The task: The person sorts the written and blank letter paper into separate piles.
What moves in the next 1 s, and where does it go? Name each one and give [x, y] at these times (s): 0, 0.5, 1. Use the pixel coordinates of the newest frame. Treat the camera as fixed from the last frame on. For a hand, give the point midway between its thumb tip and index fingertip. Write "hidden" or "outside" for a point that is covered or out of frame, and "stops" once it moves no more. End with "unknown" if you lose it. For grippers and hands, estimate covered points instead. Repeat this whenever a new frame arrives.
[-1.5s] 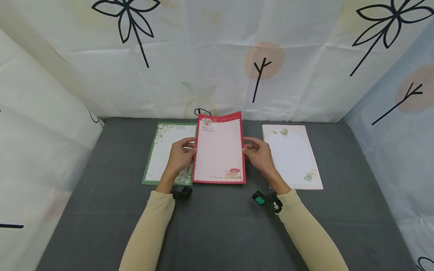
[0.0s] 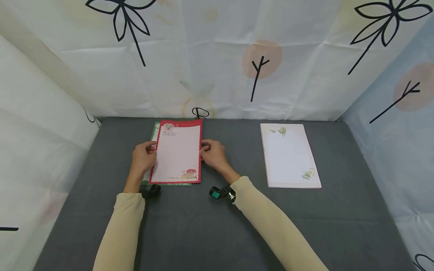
right hand: [200, 145] [193, 151] [191, 155]

